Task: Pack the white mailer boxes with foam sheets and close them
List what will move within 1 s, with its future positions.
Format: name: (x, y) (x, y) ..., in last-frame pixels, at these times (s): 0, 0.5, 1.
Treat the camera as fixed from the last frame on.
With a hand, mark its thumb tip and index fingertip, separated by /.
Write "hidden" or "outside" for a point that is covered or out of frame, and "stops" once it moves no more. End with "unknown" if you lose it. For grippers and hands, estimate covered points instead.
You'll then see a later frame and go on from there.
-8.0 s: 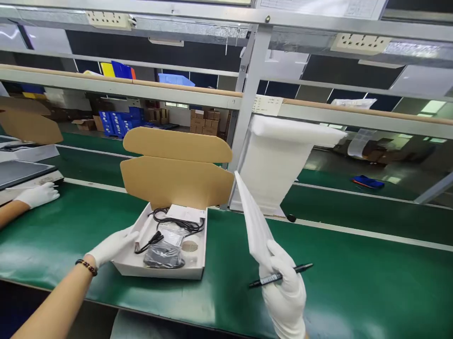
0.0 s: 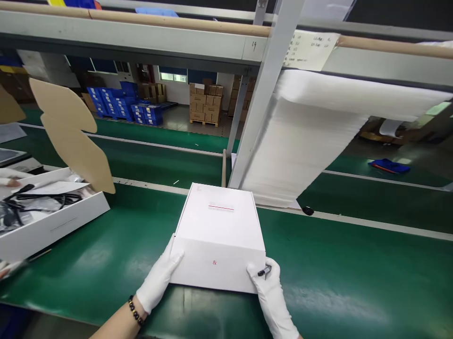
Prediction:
black marker pen: (265, 270) (256, 260) (257, 257)
white mailer box: (218, 235) (216, 216) (218, 217)
left hand: (181, 246)/(178, 230) (182, 241)/(182, 222) (181, 242)/(185, 221)
right hand: (249, 261)/(262, 259) (245, 259)/(253, 257) (247, 256)/(254, 247)

